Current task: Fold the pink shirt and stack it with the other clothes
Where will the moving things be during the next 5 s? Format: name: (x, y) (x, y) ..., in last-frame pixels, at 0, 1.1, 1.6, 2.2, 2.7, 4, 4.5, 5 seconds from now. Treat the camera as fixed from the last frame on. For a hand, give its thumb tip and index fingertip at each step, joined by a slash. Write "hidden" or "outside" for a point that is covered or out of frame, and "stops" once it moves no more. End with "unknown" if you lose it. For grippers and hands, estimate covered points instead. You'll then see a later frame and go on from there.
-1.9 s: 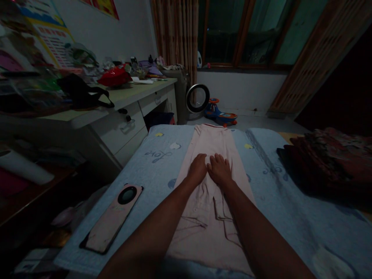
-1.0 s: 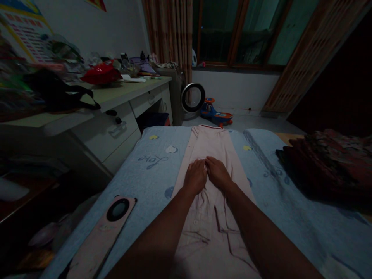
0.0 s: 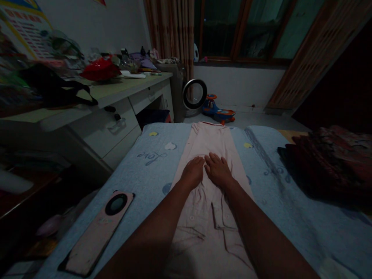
left hand: (202, 168)/(206, 161) (199, 175)/(205, 160) (196, 177)/(205, 161) (194, 174)/(205, 161) (200, 165)/(202, 156) (208, 162)/(211, 153) (219, 162)/(220, 153) unknown
right hand: (206, 166)/(206, 157) (209, 176)/(207, 159) (211, 181)/(206, 159) (210, 179)/(207, 159) (206, 166)/(205, 156) (220, 160)/(222, 153) (224, 161)/(223, 154) (226, 166)/(227, 158)

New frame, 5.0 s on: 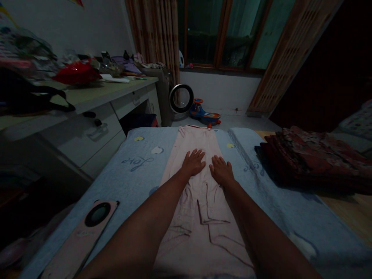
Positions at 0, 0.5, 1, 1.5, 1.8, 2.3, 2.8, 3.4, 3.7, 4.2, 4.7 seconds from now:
right hand: (211, 166)/(212, 158) (213, 184)/(211, 173) (217, 195)/(216, 182) (210, 209)/(203, 201) (212, 222)/(204, 210) (213, 226)/(207, 220) (201, 256)/(203, 225) (206, 255)/(203, 237) (204, 273)/(202, 241) (203, 239)/(201, 234) (204, 250)/(201, 237)

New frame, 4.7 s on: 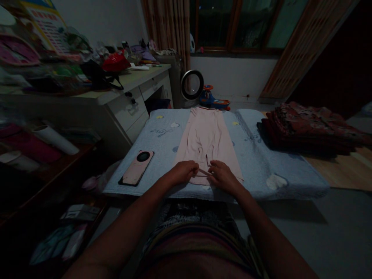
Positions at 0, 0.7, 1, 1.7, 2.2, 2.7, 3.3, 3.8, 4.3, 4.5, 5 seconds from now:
pink shirt: (207, 143) (207, 144) (206, 143) (205, 140) (205, 140) (205, 139) (207, 125) stops
left hand: (193, 173)/(196, 175) (196, 180)/(202, 176) (197, 173)/(203, 172) (198, 171)/(207, 166) (207, 149)/(212, 147) (214, 157)/(221, 153) (183, 117)/(195, 128) (189, 130)/(190, 126) (188, 132)/(189, 128) (186, 133)/(189, 129) (188, 133)/(185, 128)
right hand: (210, 179)/(208, 173) (212, 181)/(206, 170) (210, 174)/(205, 168) (205, 169)/(201, 165) (206, 168)/(203, 167) (207, 161)/(203, 163) (211, 126)/(210, 129) (207, 121)/(209, 122) (204, 130)/(205, 127) (202, 136)/(202, 131) (205, 137)/(204, 133)

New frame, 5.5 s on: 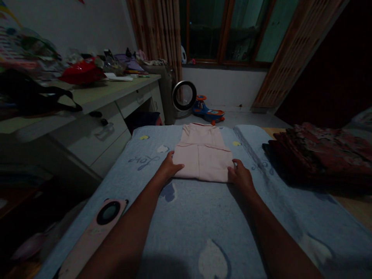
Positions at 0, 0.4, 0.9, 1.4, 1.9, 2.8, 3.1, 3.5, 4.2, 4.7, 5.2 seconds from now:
left hand: (183, 166)/(175, 152) (188, 165)/(184, 150) (208, 184)/(212, 172) (208, 185)/(212, 173) (207, 185)/(213, 173) (198, 158)/(197, 149) (198, 159)/(198, 149) (202, 157)/(204, 151) unknown
right hand: (231, 168)/(233, 161) (231, 170)/(234, 161) (219, 170)/(220, 161) (216, 156)/(218, 154) (212, 156)/(211, 150) (206, 160)/(204, 153) (206, 160)/(204, 153) (206, 161)/(204, 152) (219, 156)/(222, 150) (211, 157)/(208, 155) (210, 157)/(215, 151)

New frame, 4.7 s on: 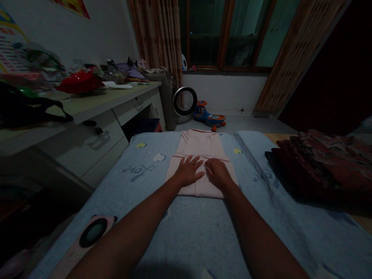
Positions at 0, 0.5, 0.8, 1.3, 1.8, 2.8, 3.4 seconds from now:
left hand: (204, 174)/(203, 162) (204, 174)/(203, 162) (204, 174)/(203, 162) (202, 171)/(203, 161) (198, 166)/(192, 158) (195, 179)/(194, 168) (164, 195)/(177, 181)
right hand: (209, 167)/(206, 164) (208, 167)/(214, 159) (212, 166)/(219, 159) (205, 168)/(201, 163) (204, 169)/(202, 162) (212, 166)/(217, 159) (230, 197)/(221, 186)

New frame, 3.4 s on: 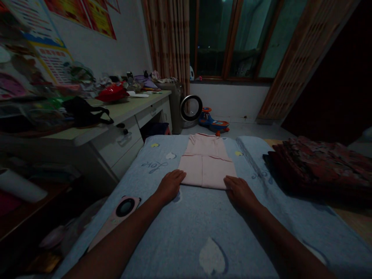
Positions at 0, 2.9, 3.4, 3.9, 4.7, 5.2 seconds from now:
pink shirt: (207, 160) (207, 143) (208, 143) (208, 141) (210, 179) (210, 178)
left hand: (176, 185)/(186, 175) (191, 138)/(190, 140) (192, 142)/(188, 138) (196, 140)/(195, 139) (187, 179)/(187, 172) (186, 183)/(184, 172)

